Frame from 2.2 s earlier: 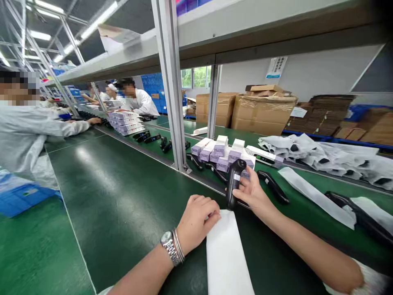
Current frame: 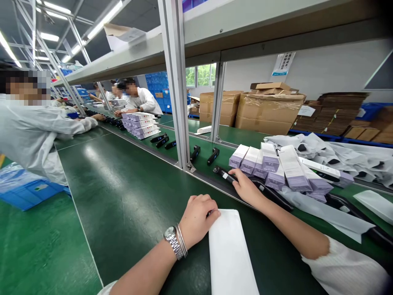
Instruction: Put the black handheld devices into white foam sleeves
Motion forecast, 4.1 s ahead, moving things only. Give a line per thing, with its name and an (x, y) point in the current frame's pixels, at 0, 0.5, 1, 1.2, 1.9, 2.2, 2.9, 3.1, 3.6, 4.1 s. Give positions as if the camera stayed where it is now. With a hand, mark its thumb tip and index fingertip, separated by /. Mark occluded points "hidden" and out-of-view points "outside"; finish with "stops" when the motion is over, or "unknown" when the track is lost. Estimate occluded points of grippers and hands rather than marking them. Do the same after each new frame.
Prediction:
black handheld device: (226, 175) (231, 185) (223, 244) hidden hidden hidden hidden hidden hidden hidden
white foam sleeve: (230, 252) (228, 253) (227, 255) (226, 253) (260, 179) (256, 183) (278, 184) stops
black handheld device: (195, 153) (195, 153) (195, 153) (195, 153) (195, 153) (195, 153) (236, 177) (232, 187) hidden hidden
white foam sleeve: hidden hidden hidden hidden (227, 249) (227, 249) (231, 252) (229, 253) (234, 246) (279, 195)
left hand: (218, 211)/(215, 218) (220, 212)/(218, 215) (221, 207)/(220, 212) (219, 204)/(218, 210) (215, 206)/(209, 207) (213, 210)/(210, 216) (221, 207)/(219, 212) (222, 210)/(221, 214) (210, 195)/(210, 202) (215, 209)/(213, 216)
right hand: (235, 181)/(228, 174) (230, 190)/(242, 165) (221, 207)/(217, 205) (221, 211)/(219, 212) (267, 148)/(263, 152) (245, 156)/(244, 150) (235, 178)/(242, 162) (230, 191)/(235, 169) (225, 194)/(220, 203) (253, 163)/(252, 158)

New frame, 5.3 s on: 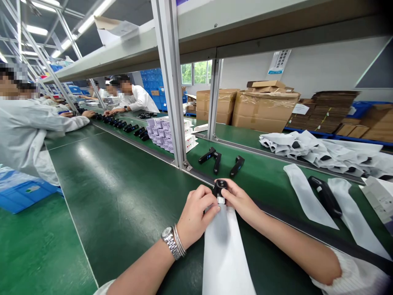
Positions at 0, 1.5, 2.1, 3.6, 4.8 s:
white foam sleeve: (225, 250) (285, 181) outside stops
black handheld device: (217, 162) (217, 162) (241, 171) (215, 190) hidden
white foam sleeve: hidden (226, 248) (226, 248) (222, 247) (295, 181)
left hand: (218, 207)/(217, 210) (213, 206)/(207, 215) (216, 208)/(214, 212) (217, 203)/(216, 208) (207, 195)/(209, 194)
right hand: (220, 189)/(216, 182) (250, 164)/(250, 161) (244, 161)/(247, 156) (215, 195)/(210, 184) (265, 154)/(264, 146)

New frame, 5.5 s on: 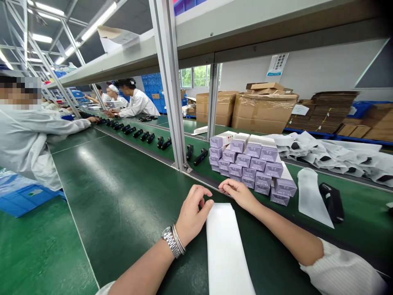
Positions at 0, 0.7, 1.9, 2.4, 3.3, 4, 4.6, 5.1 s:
black handheld device: (189, 152) (189, 152) (189, 152) (189, 152) (189, 152) (247, 168) (243, 164) (222, 184)
left hand: (210, 201)/(213, 197) (213, 207)/(217, 201) (215, 213)/(219, 207) (214, 214)/(219, 207) (214, 216)/(221, 209) (216, 209)/(212, 203) (211, 200)/(216, 204) (218, 205)/(218, 208)
right hand: (223, 185)/(220, 189) (223, 190)/(219, 192) (222, 193)/(217, 198) (222, 193)/(217, 198) (222, 193)/(217, 198) (244, 172)/(243, 165) (239, 168)/(250, 150) (218, 191)/(221, 173)

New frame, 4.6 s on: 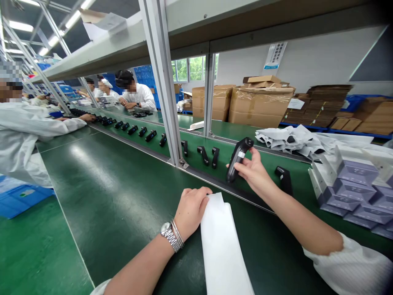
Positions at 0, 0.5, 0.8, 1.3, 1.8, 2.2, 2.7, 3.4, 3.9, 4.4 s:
black handheld device: (238, 159) (220, 180) hidden hidden hidden hidden hidden hidden hidden hidden
white foam sleeve: (222, 244) (226, 247) (217, 242) (264, 158) (310, 181) stops
black handheld device: (215, 157) (215, 157) (215, 157) (215, 157) (239, 160) (221, 177) hidden hidden hidden hidden
white foam sleeve: hidden hidden hidden (221, 243) (223, 244) (224, 246) (224, 234) (283, 185) (342, 199) (342, 199)
black handheld device: (184, 148) (184, 148) (184, 148) (184, 148) (184, 148) (184, 148) (184, 148) (184, 148) (243, 157) (224, 171)
left hand: (207, 197)/(212, 200) (214, 202)/(214, 205) (202, 189)/(201, 195) (207, 200)/(205, 207) (208, 200)/(210, 206) (212, 202)/(211, 205) (204, 192)/(202, 197) (207, 198)/(207, 206) (207, 197)/(209, 204) (212, 204)/(211, 207)
right hand: (235, 163)/(246, 145) (214, 188)/(217, 169) (206, 203)/(202, 210) (261, 155)/(260, 153) (242, 165)/(245, 155) (219, 185)/(224, 161) (219, 180)/(216, 185) (248, 159)/(244, 162) (234, 160)/(237, 156) (234, 160)/(237, 150)

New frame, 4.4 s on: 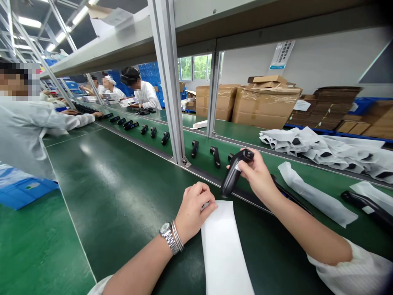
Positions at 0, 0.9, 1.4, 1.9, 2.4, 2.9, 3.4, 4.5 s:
white foam sleeve: (223, 247) (274, 178) (288, 182) stops
black handheld device: (215, 156) (215, 156) (237, 160) (235, 168) (229, 174) (218, 185) hidden hidden
white foam sleeve: hidden (221, 250) (220, 246) (221, 247) (227, 250) (226, 251) (246, 198) (367, 205)
black handheld device: hidden (189, 146) (189, 146) (189, 146) (189, 146) (189, 146) (189, 146) (237, 159)
left hand: (215, 203)/(214, 207) (211, 211)/(202, 204) (209, 199)/(206, 206) (203, 207)/(199, 212) (215, 207)/(213, 210) (220, 208)/(213, 210) (207, 194)/(203, 200) (210, 198)/(211, 205)
right hand: (239, 161)/(242, 150) (264, 151)/(263, 157) (235, 163)/(238, 155) (234, 168)/(238, 157) (225, 175)/(236, 156) (216, 185)/(217, 170) (239, 163)/(232, 165) (235, 163)/(240, 152)

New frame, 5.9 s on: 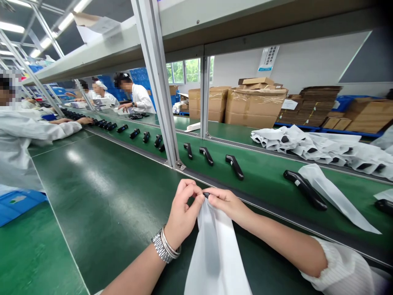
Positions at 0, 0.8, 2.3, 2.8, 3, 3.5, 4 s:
white foam sleeve: (212, 246) (269, 183) (337, 196) stops
black handheld device: (206, 155) (206, 155) (218, 178) (218, 180) (209, 197) hidden hidden
white foam sleeve: hidden (221, 248) (221, 249) (220, 248) (218, 248) (243, 206) (282, 180)
left hand: (201, 195)/(202, 201) (205, 210)/(202, 210) (208, 203)/(209, 208) (211, 205)/(210, 210) (207, 201)/(208, 206) (201, 196)/(199, 201) (205, 203)/(203, 212)
right hand: (206, 197)/(198, 196) (253, 156)/(252, 156) (218, 180)/(223, 163) (217, 183)/(219, 164) (211, 192)/(203, 190) (226, 171)/(224, 181) (233, 165)/(232, 161)

